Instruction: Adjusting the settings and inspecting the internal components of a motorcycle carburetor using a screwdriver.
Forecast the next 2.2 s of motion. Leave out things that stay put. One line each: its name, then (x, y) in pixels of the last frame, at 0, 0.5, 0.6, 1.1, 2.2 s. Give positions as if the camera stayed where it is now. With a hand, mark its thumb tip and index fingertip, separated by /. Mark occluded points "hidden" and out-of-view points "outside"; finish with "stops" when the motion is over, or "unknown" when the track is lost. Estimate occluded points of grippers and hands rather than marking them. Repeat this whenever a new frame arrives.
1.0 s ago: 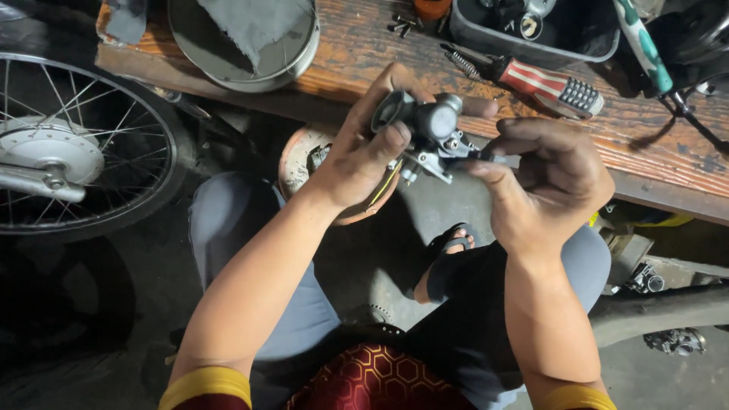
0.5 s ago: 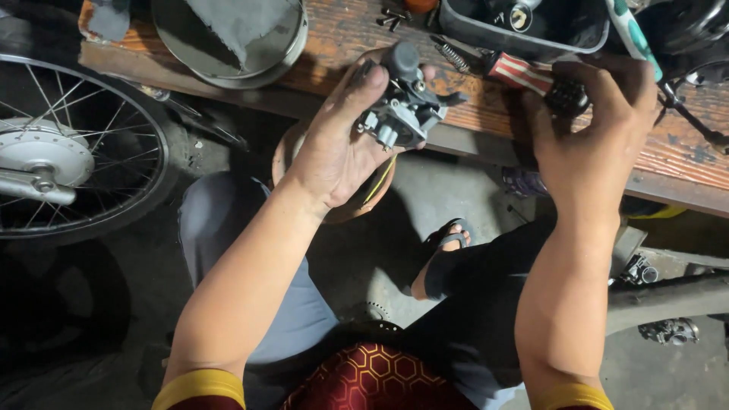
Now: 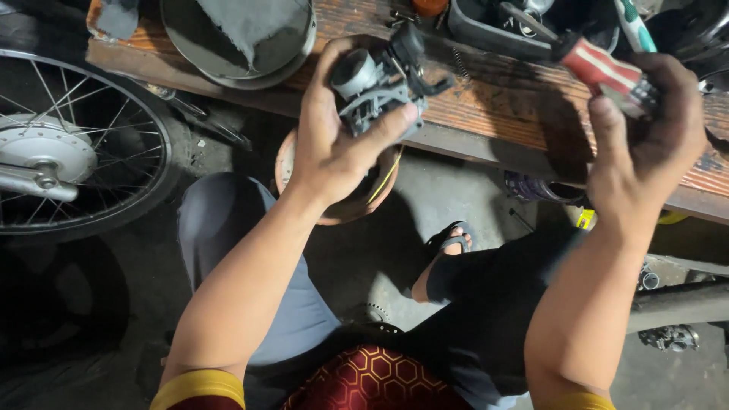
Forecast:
metal motorcycle carburetor: (382, 87) (388, 114) (388, 115) (391, 124) (387, 140)
screwdriver with American flag handle: (587, 63) (551, 121) (547, 121) (537, 130) (537, 142)
left hand: (412, 114)/(379, 56) (416, 148)/(397, 73) (417, 149)/(401, 74) (417, 162)/(408, 91) (416, 173)/(409, 118)
right hand: (596, 95)/(632, 62) (582, 136)/(606, 101) (577, 135)/(601, 100) (559, 149)/(589, 109) (564, 153)/(592, 118)

